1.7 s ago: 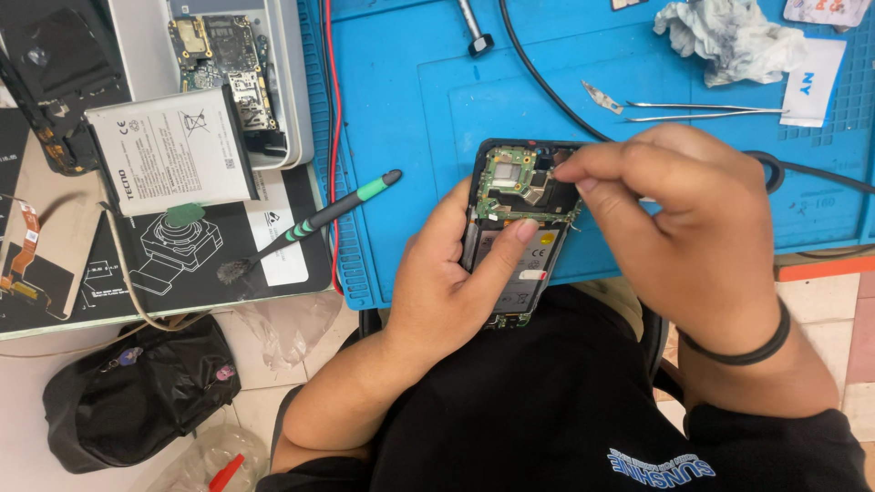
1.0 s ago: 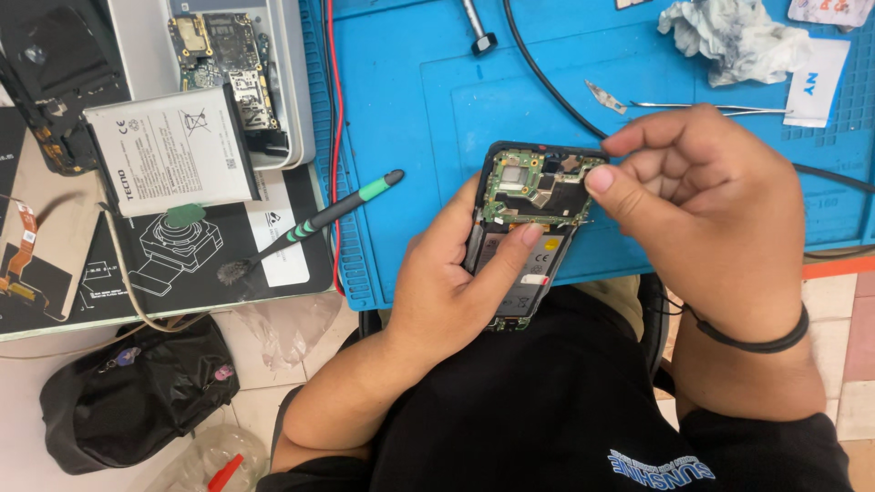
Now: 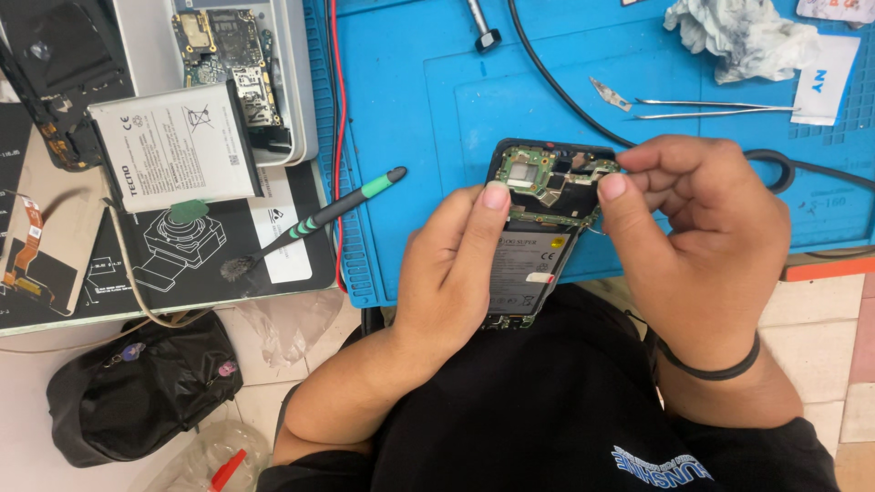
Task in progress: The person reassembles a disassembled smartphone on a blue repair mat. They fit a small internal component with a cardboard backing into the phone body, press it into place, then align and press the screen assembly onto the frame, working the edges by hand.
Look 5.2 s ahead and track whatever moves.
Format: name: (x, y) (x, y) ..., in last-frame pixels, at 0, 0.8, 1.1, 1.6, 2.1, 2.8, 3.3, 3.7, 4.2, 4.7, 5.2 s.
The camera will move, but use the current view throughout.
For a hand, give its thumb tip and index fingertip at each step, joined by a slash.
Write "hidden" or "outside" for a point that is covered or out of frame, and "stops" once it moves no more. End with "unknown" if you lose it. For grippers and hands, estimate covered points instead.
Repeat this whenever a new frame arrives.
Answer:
opened black smartphone with exposed circuit board and battery: (535, 232) (531, 235) (532, 236) (528, 234) (514, 227) (516, 228) (525, 233) (525, 235) (531, 240) stops
left hand: (493, 198)/(523, 200) (494, 205)/(522, 201) (496, 207)/(521, 212) (485, 198)/(520, 205) (484, 194)/(512, 168) (510, 205)/(517, 175) (521, 223)/(526, 191) (525, 226)/(524, 192) (492, 203)/(518, 222) (492, 196)/(501, 243) (499, 201)/(508, 241)
right hand: (604, 169)/(636, 155) (589, 178)/(618, 169) (590, 183)/(605, 153) (591, 176)/(601, 142) (567, 206)/(584, 168) (538, 234)/(534, 209) (591, 166)/(595, 132) (596, 173)/(601, 147) (597, 177)/(608, 152) (598, 184)/(607, 167) (598, 190)/(598, 162)

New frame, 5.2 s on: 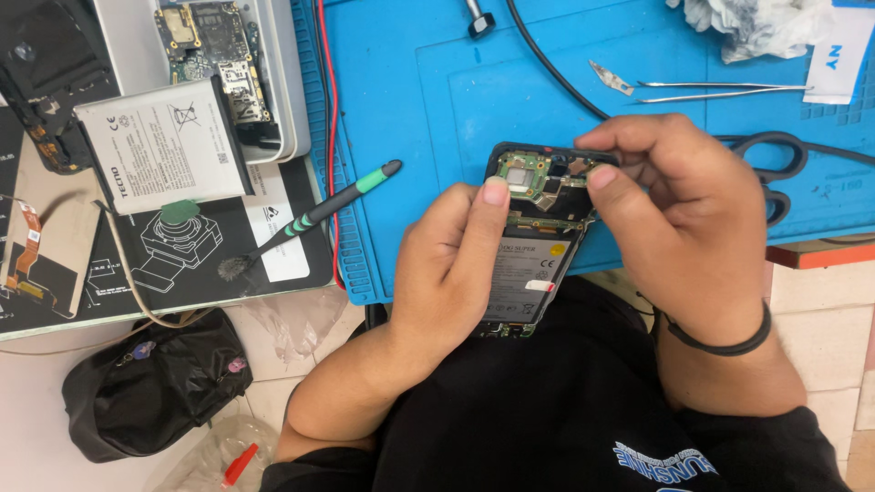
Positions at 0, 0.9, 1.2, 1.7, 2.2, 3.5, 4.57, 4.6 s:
left hand: (495, 193)/(506, 233) (499, 192)/(496, 242) (505, 193)/(493, 245) (496, 192)/(487, 246) (490, 190)/(493, 244) (498, 209)/(511, 230) (487, 213)/(518, 209) (488, 214)/(518, 210)
right hand: (599, 179)/(599, 149) (540, 159)/(551, 147) (547, 157)/(556, 151) (597, 194)/(597, 168) (603, 190)/(605, 171) (514, 238)/(551, 164) (540, 240)/(563, 170) (540, 235)/(562, 167)

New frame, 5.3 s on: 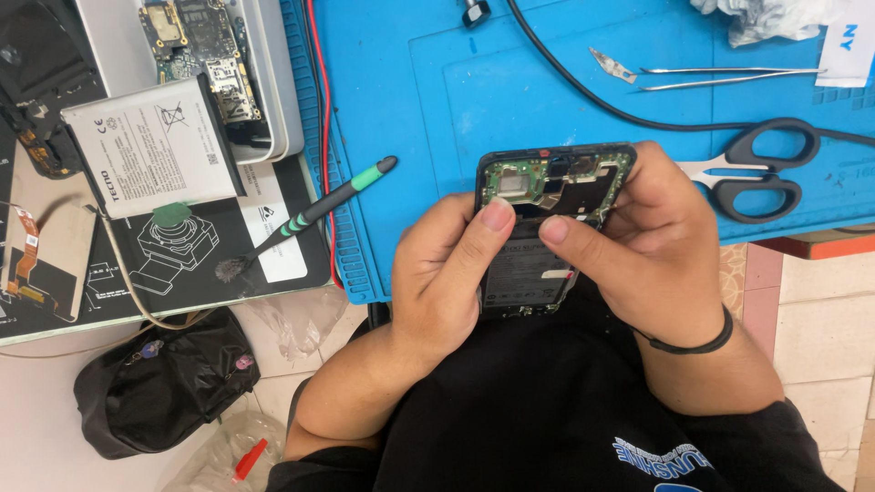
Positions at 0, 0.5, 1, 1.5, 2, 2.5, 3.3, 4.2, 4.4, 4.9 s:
opened black smartphone with exposed circuit board and battery: (539, 230) (539, 231) (535, 228) (536, 231) (530, 232) (543, 214) (546, 229) (563, 237) (562, 240) (561, 246)
left hand: (496, 216)/(520, 205) (498, 217)/(522, 211) (492, 203)/(521, 190) (538, 221)/(527, 191) (532, 218)/(522, 192) (494, 198)/(524, 175) (500, 206)/(515, 184) (536, 208)/(541, 187) (539, 211)/(542, 196) (540, 216)/(546, 207)
right hand: (551, 227)/(577, 186) (531, 241)/(547, 178) (574, 206)/(577, 175) (584, 198)/(605, 171) (577, 191)/(597, 170) (557, 192)/(580, 136) (542, 196)/(590, 140) (556, 165)/(571, 144) (560, 167)/(578, 153) (555, 166)/(579, 163)

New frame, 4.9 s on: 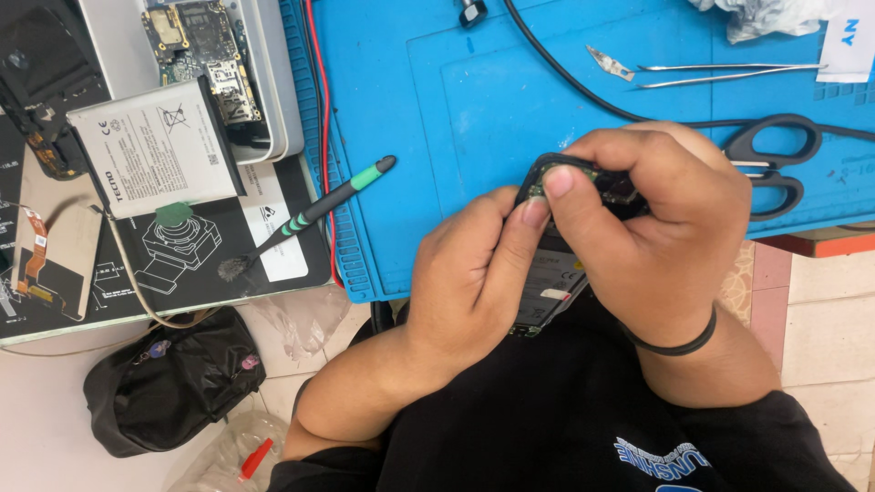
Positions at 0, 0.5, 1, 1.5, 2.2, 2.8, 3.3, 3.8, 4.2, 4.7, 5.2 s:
opened black smartphone with exposed circuit board and battery: (558, 243) (558, 241) (560, 245) (556, 236) (564, 236) (565, 229) (572, 232) (567, 214) (569, 222) (562, 210) (551, 195)
left hand: (536, 214)/(543, 204) (525, 217)/(553, 183) (527, 215)/(555, 189) (542, 251)/(552, 177) (544, 218)/(564, 201) (557, 212)/(549, 203) (548, 226)/(560, 212) (530, 188)/(550, 171) (512, 203)/(554, 169) (546, 231)/(548, 151) (532, 217)/(519, 144)
right hand: (551, 163)/(574, 160) (566, 177)/(576, 136) (565, 163)/(587, 146) (597, 184)/(609, 141) (586, 214)/(596, 171) (572, 199)/(598, 168) (579, 213)/(605, 183) (598, 204)/(610, 141) (585, 195)/(604, 146) (589, 183)/(614, 117) (629, 167)/(623, 89)

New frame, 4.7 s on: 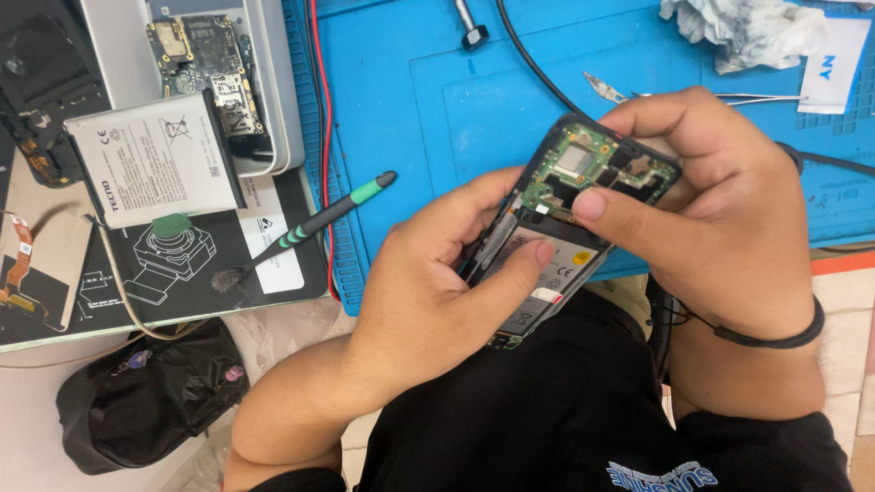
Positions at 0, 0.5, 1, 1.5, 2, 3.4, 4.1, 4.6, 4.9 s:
opened black smartphone with exposed circuit board and battery: (562, 230) (551, 215) (543, 222) (540, 224) (538, 238) (535, 243) (540, 248) (522, 236) (521, 234)
left hand: (547, 251)/(549, 173) (532, 236)/(520, 164) (523, 249)/(502, 177) (519, 254)/(499, 183) (516, 266)/(497, 204) (508, 273)/(491, 203) (517, 281)/(502, 202) (497, 261)/(474, 189) (497, 264)/(471, 191)
right hand: (588, 204)/(612, 141) (627, 190)/(621, 116) (581, 231)/(571, 162) (582, 231)/(576, 170) (577, 249)/(571, 179) (565, 259)/(560, 196) (578, 263)/(586, 214) (562, 248)/(569, 195) (566, 246)/(563, 192)

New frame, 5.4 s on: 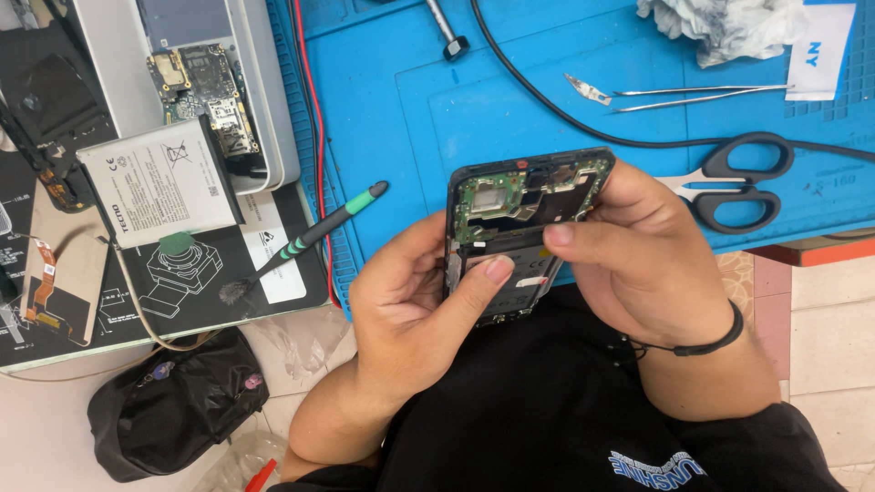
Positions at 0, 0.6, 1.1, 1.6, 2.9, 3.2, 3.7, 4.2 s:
opened black smartphone with exposed circuit board and battery: (515, 239) (561, 227) (571, 231) (574, 232) (488, 176) (490, 188) (502, 188) (533, 207)
left hand: (498, 272)/(473, 211) (533, 289)/(510, 205) (539, 296)/(521, 215) (543, 291)/(523, 208) (504, 300)/(442, 161) (506, 304)/(452, 171) (479, 279)/(474, 150) (486, 284)/(501, 171)
right hand: (553, 232)/(545, 189) (545, 259)/(554, 193) (536, 269)/(559, 215) (545, 254)/(562, 207) (513, 343)/(530, 165) (504, 332)/(513, 162) (572, 189)/(545, 124) (563, 204)/(553, 163)

